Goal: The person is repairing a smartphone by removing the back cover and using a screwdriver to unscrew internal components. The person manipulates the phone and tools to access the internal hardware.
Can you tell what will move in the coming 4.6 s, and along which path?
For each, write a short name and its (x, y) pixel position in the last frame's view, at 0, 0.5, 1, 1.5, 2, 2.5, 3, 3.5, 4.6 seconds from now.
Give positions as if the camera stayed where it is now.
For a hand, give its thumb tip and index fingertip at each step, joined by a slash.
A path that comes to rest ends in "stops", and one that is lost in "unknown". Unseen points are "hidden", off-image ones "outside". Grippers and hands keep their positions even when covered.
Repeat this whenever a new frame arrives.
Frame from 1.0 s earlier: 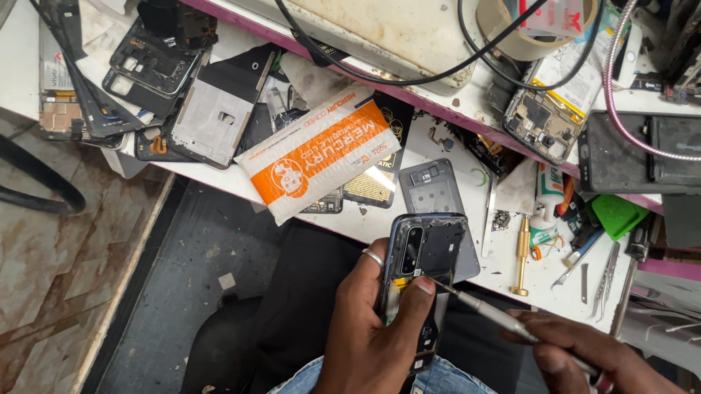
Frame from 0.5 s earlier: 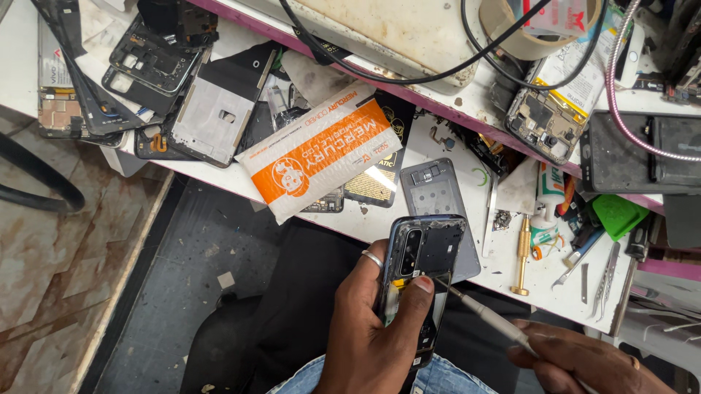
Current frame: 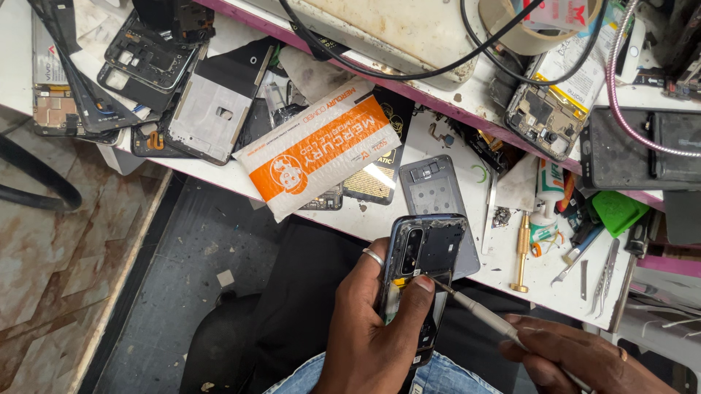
smartphone with exposed internals: (421, 289) (424, 297) (424, 299) (428, 300) stops
silver precision screwdriver: (510, 332) (511, 334) (515, 334) (521, 332) stops
left hand: (430, 274)/(436, 259) (432, 280)/(435, 252) (434, 279)/(436, 252) (434, 286)/(437, 252) (434, 285)/(438, 255) (431, 291)/(436, 261) (429, 293)/(434, 258) (430, 285)/(432, 258) (428, 276)/(434, 257)
right hand: (539, 359)/(528, 339) (530, 355)/(524, 330) (541, 360)/(532, 328) (550, 358)/(542, 329) (551, 348)/(547, 326) (554, 358)/(545, 330) (561, 361)/(552, 337) (551, 361)/(539, 329) (563, 353)/(551, 335)

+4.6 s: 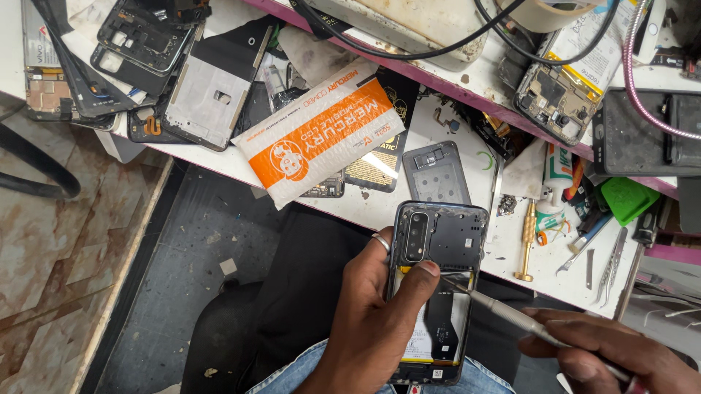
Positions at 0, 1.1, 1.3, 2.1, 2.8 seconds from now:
silver precision screwdriver: (530, 325) (539, 326) (530, 327) (516, 329) (539, 320)
left hand: (434, 265)/(440, 246) (425, 262)/(422, 234) (427, 267)/(422, 236) (429, 275)/(422, 233) (432, 292)/(427, 246)
right hand: (570, 345)/(558, 327) (586, 354)/(567, 335) (567, 352)/(555, 328) (524, 355)/(545, 324) (476, 300)/(508, 280)

